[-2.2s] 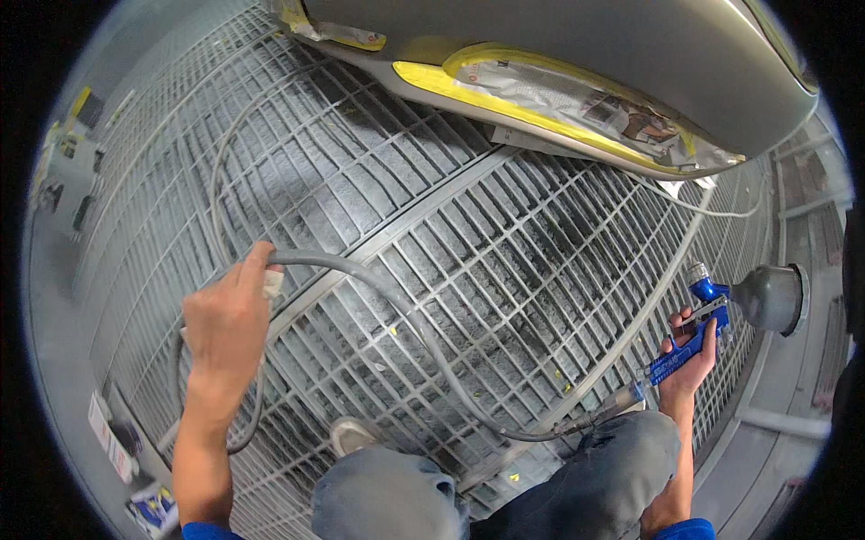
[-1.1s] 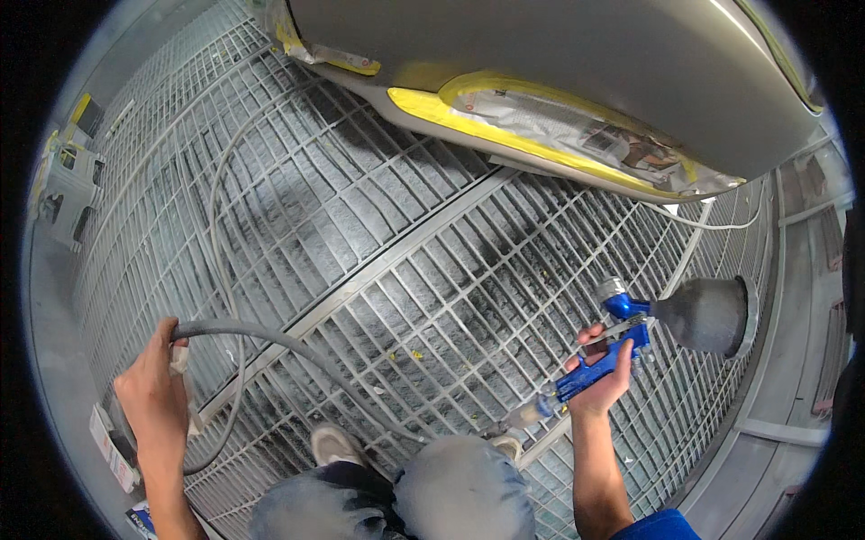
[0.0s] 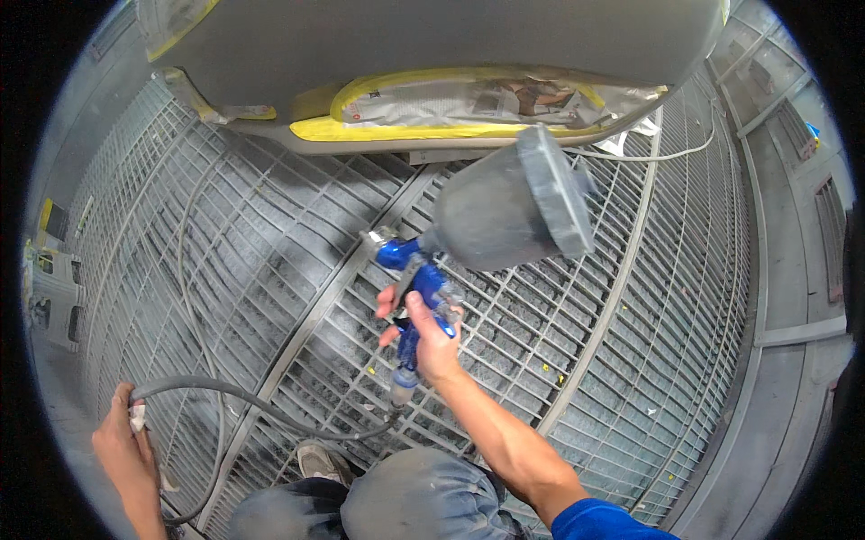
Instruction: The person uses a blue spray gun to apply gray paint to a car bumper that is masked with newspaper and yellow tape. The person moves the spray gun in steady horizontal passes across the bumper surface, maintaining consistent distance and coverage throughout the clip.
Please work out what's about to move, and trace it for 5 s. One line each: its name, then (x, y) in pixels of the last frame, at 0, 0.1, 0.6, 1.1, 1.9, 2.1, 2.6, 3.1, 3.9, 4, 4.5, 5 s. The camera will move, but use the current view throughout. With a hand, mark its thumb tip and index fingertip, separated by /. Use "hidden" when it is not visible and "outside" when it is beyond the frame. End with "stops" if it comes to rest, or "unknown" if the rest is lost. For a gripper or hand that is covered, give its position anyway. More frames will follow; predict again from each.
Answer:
blue spray gun with gray cup: (422, 270) (466, 256) (657, 226) (423, 290) (534, 323) (565, 317) (617, 290) (594, 327) (665, 292) (649, 281) (633, 288) (483, 215)
gray air hose: (230, 389) (235, 380) (272, 332) (241, 403) (237, 382) (258, 371) (275, 340) (257, 352) (296, 348) (290, 341) (236, 347) (153, 359)
small white cloth: (138, 416) (144, 419) (190, 397) (145, 407) (119, 360) (133, 361) (147, 352) (179, 371) (206, 364) (204, 360) (207, 374) (124, 388)
left hand: (127, 420)/(119, 387) (133, 420)/(127, 390) (183, 393)/(175, 370) (146, 418)/(130, 383) (125, 364)/(117, 337) (144, 357)/(134, 322) (155, 352)/(149, 316) (180, 381)/(169, 351) (200, 367)/(194, 345) (197, 364)/(192, 338) (199, 365)/(191, 350) (122, 384)/(114, 368)
right hand: (413, 289)/(398, 287) (452, 278)/(438, 275) (643, 235)/(631, 236) (417, 316)/(395, 306) (533, 335)/(516, 327) (562, 330)/(548, 319) (614, 299)/(594, 293) (584, 348)/(566, 332) (647, 313)/(620, 296) (626, 307)/(605, 284) (611, 306)/(590, 290) (462, 251)/(446, 253)

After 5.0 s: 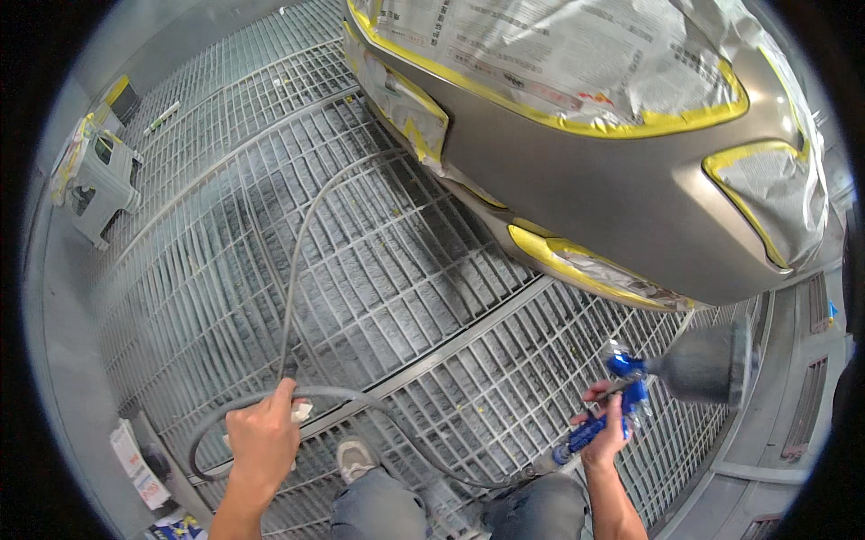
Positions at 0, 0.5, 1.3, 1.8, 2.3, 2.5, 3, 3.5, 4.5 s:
blue spray gun with gray cup: (632, 381) (622, 372) (463, 299) (420, 268) (419, 281) (435, 290) (418, 282) (420, 283) (504, 362)
gray air hose: (358, 396) (180, 132) (276, 141) (291, 162) (284, 165) (283, 163) (285, 169) (288, 172) (296, 167)
small white cloth: (300, 412) (101, 83) (236, 61) (258, 107) (244, 112) (243, 114) (250, 120) (253, 119) (245, 110)
left hand: (292, 404)/(291, 391) (115, 80)/(136, 45) (242, 60)/(255, 53) (260, 107)/(277, 93) (244, 111)/(259, 97) (244, 113)/(259, 98) (252, 120)/(268, 104) (249, 118)/(268, 104) (244, 111)/(258, 97)
right hand: (620, 395)/(604, 386) (593, 382)/(559, 366) (424, 281)/(441, 272) (394, 257)/(405, 247) (392, 270)/(401, 260) (406, 280)/(415, 272) (387, 272)/(403, 260) (389, 272)/(406, 258) (474, 360)/(481, 332)

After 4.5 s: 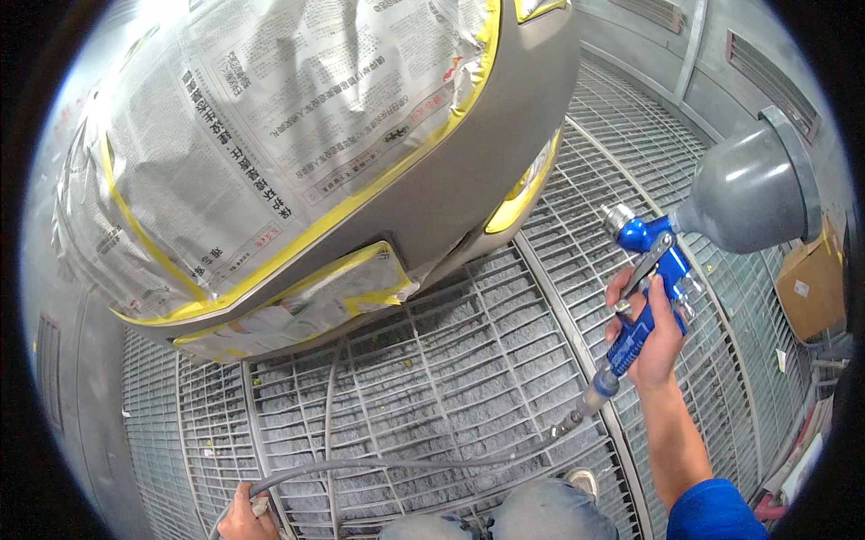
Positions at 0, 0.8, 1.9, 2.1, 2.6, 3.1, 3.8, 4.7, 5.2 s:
blue spray gun with gray cup: (662, 248) (642, 324) (628, 379) (644, 353) (579, 344) (638, 294) (709, 239) (576, 332) (138, 430)
gray air hose: (351, 463) (355, 481) (366, 497) (366, 492) (369, 494) (366, 477) (364, 448) (303, 502) hidden
small white cloth: (259, 506) (272, 508) (289, 516) (284, 516) (294, 516) (290, 509) (270, 513) (299, 524) hidden
left hand: (261, 508)/(247, 485) (269, 513)/(255, 487) (291, 517)/(277, 494) (287, 516)/(275, 495) (294, 518)/(279, 494) (288, 508)/(277, 489) (272, 511)/(256, 495) (291, 522)/(275, 510) unknown
right hand: (660, 274)/(627, 269) (645, 358)/(613, 372) (636, 410)/(590, 400) (645, 379)/(608, 378) (584, 369)/(554, 367) (630, 332)/(607, 330) (703, 255)/(682, 247) (568, 359)/(552, 341) (144, 476)/(197, 476)

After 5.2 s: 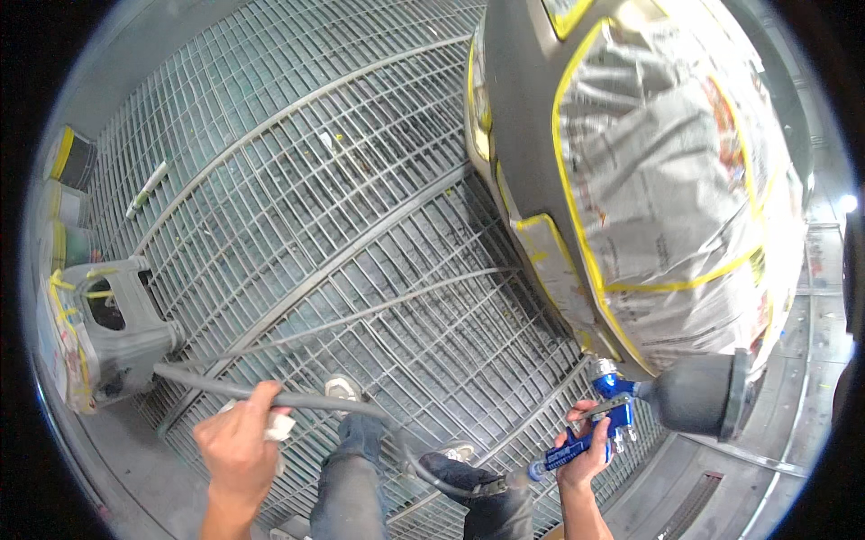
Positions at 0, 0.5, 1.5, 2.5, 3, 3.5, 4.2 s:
blue spray gun with gray cup: (619, 402) (584, 298) outside outside (378, 5) (370, 21) (403, 27)
gray air hose: (354, 406) (72, 189) outside outside outside outside outside
small white cloth: (278, 427) hidden outside outside outside outside outside
right hand: (608, 416)/(586, 403) (533, 320)/(520, 311) outside outside outside/(384, 19) (360, 16)/(376, 20) (398, 20)/(412, 27)

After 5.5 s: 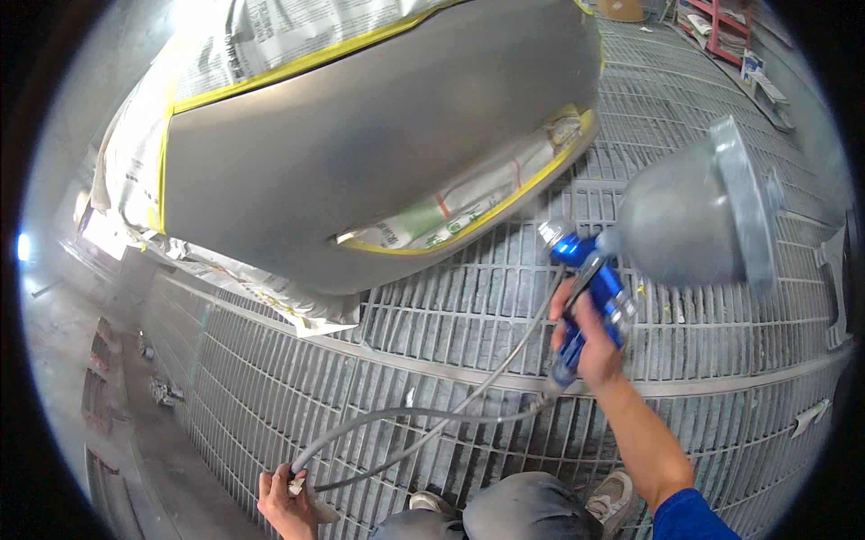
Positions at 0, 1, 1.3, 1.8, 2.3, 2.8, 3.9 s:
blue spray gun with gray cup: (595, 266) (543, 303) (653, 205) (505, 311) (704, 164) (657, 241) (614, 308)
gray air hose: (378, 414) (365, 439) (370, 415) (362, 441) (396, 388) (376, 426) (384, 438)
left hand: (297, 477)/(285, 469) (284, 474)/(273, 465) (286, 472)/(276, 465) (280, 480)/(271, 471) (300, 474)/(289, 464) (313, 471)/(298, 462) (298, 469)/(291, 460)
right hand: (581, 294)/(564, 296) (549, 340)/(515, 336) (653, 236)/(611, 247) (512, 352)/(480, 342) (700, 187)/(670, 190) (654, 278)/(618, 270) (604, 358)/(565, 346)

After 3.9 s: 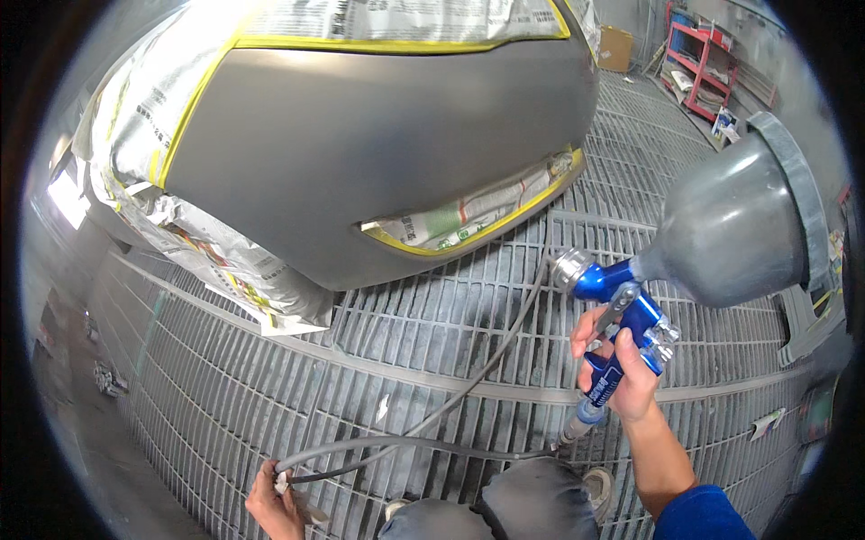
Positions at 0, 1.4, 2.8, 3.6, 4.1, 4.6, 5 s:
blue spray gun with gray cup: (626, 294) (630, 293) (674, 221) (650, 244) (587, 327) (624, 325) (637, 334)
gray air hose: (372, 441) (356, 448) (371, 385) (374, 385) (355, 460) (364, 440) (382, 442)
left hand: (278, 477)/(270, 467) (267, 483)/(258, 473) (268, 478)/(260, 463) (279, 493)/(274, 470) (274, 490)/(262, 473) (271, 468)/(257, 453) (294, 467)/(279, 450)
right hand: (625, 328)/(582, 330) (643, 320)/(592, 319) (668, 236)/(644, 235) (633, 257)/(623, 269) (593, 350)/(557, 349) (632, 342)/(594, 339) (641, 351)/(609, 346)

